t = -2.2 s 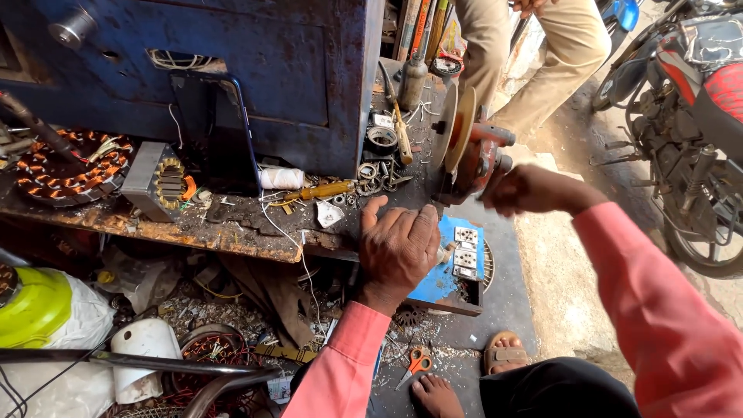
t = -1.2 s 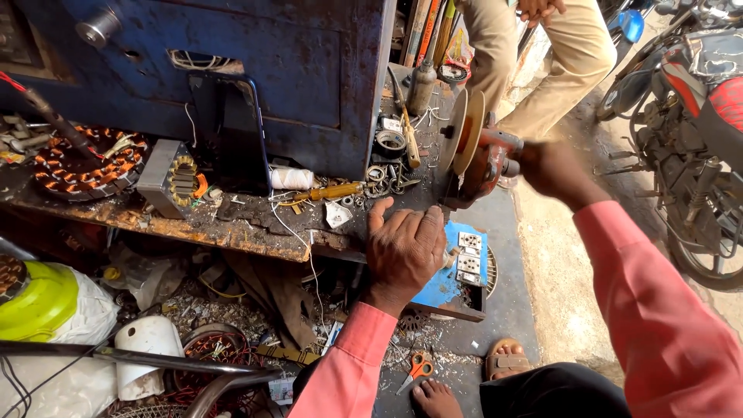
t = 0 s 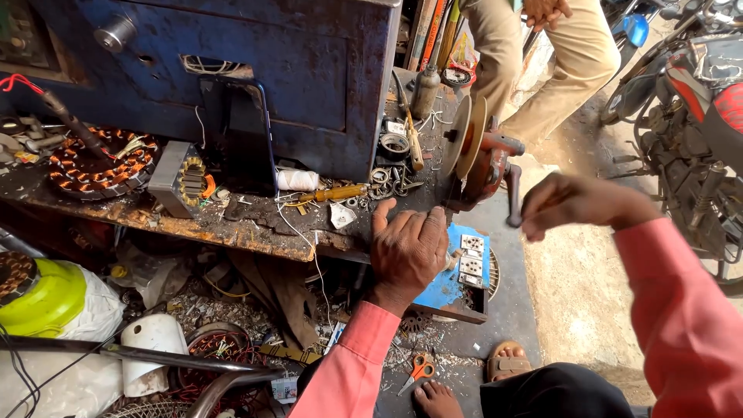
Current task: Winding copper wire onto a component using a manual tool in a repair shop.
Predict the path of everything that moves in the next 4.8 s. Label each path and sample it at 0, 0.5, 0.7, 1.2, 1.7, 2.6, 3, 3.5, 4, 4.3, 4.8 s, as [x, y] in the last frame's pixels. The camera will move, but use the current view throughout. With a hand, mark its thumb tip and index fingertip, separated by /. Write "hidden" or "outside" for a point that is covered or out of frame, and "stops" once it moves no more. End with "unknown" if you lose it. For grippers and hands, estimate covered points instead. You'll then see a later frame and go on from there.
winder crank handle: [513, 197] [509, 199] [515, 165] [518, 146] [520, 143] [507, 185] [507, 196] [511, 198] [517, 196] [523, 143] [515, 169]
right hand: [531, 227]/[526, 234] [518, 230]/[511, 233] [529, 143]/[523, 143] [542, 123]/[531, 128] [548, 115]/[537, 127] [502, 200]/[499, 211] [514, 223]/[508, 231] [518, 229]/[511, 230] [529, 229]/[522, 230] [546, 121]/[537, 127] [505, 170]/[510, 166]

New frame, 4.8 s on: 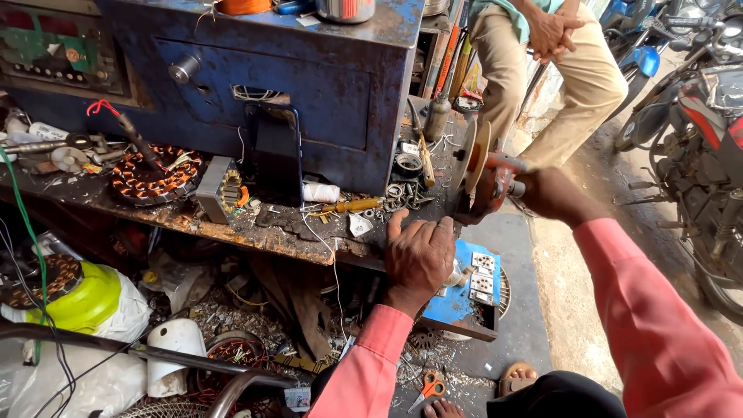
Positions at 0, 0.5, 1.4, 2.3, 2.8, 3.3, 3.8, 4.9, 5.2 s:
winder crank handle: [519, 188] [519, 165] [529, 172] [496, 214] [496, 214] [496, 214] hidden hidden hidden
left hand: [450, 231]/[448, 218] [446, 233]/[444, 221] [447, 233]/[445, 218] [448, 236]/[445, 235] [448, 236]/[445, 230] [450, 236]/[447, 230] [432, 168]/[428, 145] [448, 169]/[450, 162] [452, 155]/[447, 149]
right hand: [510, 189]/[515, 186] [541, 131]/[531, 140] [568, 135]/[563, 150] [478, 139]/[480, 105] [501, 117]/[515, 89] [476, 149]/[466, 118] [455, 193]/[463, 115] stops

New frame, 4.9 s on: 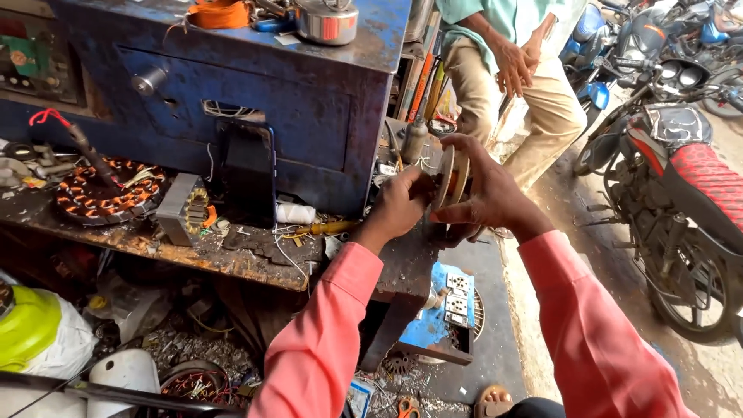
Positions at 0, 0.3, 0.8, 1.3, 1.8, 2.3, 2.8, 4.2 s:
left hand: [430, 192]/[432, 186] [434, 179]/[429, 173] [436, 176]/[432, 180] [436, 169]/[433, 177] [438, 170]/[434, 168] [440, 169]/[434, 176] [420, 162]/[430, 160] [414, 192]/[416, 188]

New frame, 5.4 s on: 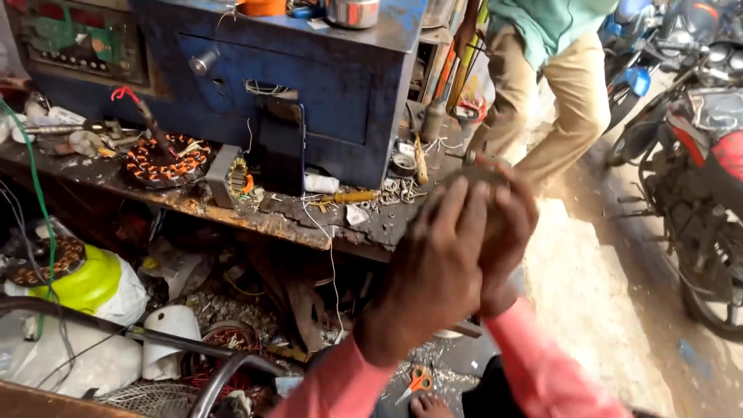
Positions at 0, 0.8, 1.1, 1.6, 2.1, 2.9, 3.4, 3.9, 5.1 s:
cream round disc: [470, 215] [455, 345] [438, 389] [444, 391] [437, 398] [376, 376] [423, 212] stops
cream round disc: [493, 215] hidden hidden hidden hidden [443, 398] [440, 402] [446, 400] [437, 240]
copper wire coil on orange bobbin: hidden hidden hidden hidden hidden [441, 395] [438, 398] [449, 398] [368, 361]
left hand: [468, 241]/[480, 181] [468, 396]/[482, 354] outside/[461, 396] [418, 402]/[404, 368] [405, 396]/[397, 367] [340, 376]/[340, 348] [409, 217]/[382, 192] outside/[459, 356] [359, 376]/[347, 315]
right hand: [457, 212]/[499, 196] [505, 338]/[451, 312] [456, 376]/[434, 356] [464, 386]/[449, 362] [475, 381]/[438, 368] [465, 384]/[439, 371] [462, 388]/[437, 378] [468, 388]/[443, 374] [465, 232]/[448, 217]

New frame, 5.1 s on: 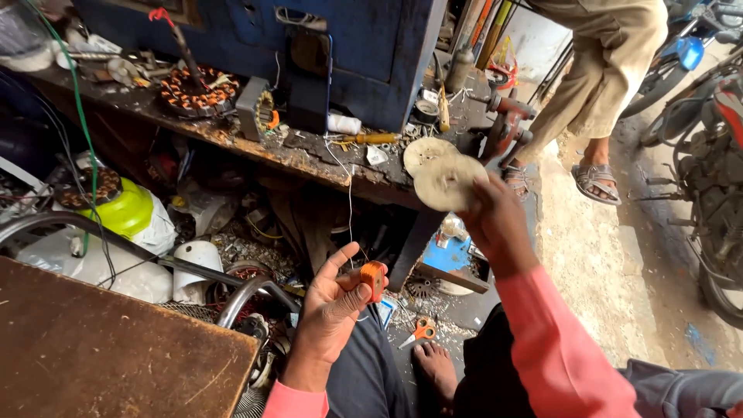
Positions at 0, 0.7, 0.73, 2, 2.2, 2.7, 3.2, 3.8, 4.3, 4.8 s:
cream round disc: [450, 182] [431, 150] stops
copper wire coil on orange bobbin: [373, 282] [411, 282] [414, 283] [430, 309] [441, 307] [447, 307] [451, 315] [473, 320] [472, 317] [467, 324]
left hand: [364, 289]/[357, 244] [417, 294]/[391, 250] [419, 295]/[395, 253] [423, 275]/[429, 236] [420, 290]/[429, 256] [436, 320]/[403, 278] [445, 327]/[411, 274] [459, 321]/[445, 289] [445, 321]/[434, 278] [451, 334]/[424, 270]
right hand: [479, 177]/[463, 164] [424, 302]/[435, 279] [427, 300]/[437, 279] [449, 311]/[448, 296] [464, 306]/[460, 293] [470, 319]/[469, 305] [467, 336]/[475, 326] [485, 331]/[490, 318] [486, 322]/[489, 312] [485, 332]/[488, 318]

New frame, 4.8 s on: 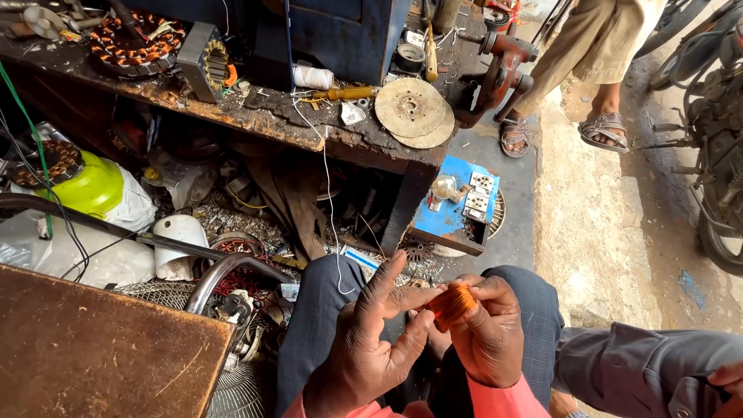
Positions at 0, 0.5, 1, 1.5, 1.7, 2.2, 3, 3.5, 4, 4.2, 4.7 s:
copper wire coil on orange bobbin: [450, 305] [444, 308] [439, 305] [444, 288] [443, 290] [442, 296] [441, 288] [440, 295] [443, 296] [442, 295] [444, 302]
left hand: [431, 319]/[398, 252] [425, 318]/[399, 287] [422, 310]/[395, 267] [426, 306]/[406, 263] [423, 304]/[396, 260] [429, 297]/[408, 254] [428, 312]/[381, 260] [431, 311]/[386, 254] [434, 312]/[378, 248] [435, 311]/[384, 246] [434, 313]/[383, 244]
right hand: [472, 309]/[476, 294] [465, 314]/[469, 300] [456, 310]/[462, 297] [461, 292]/[456, 275] [458, 294]/[454, 274] [460, 299]/[465, 289] [462, 300]/[469, 290] [459, 311]/[468, 301] [461, 315]/[471, 305] [463, 311]/[469, 303] [463, 317]/[472, 314]

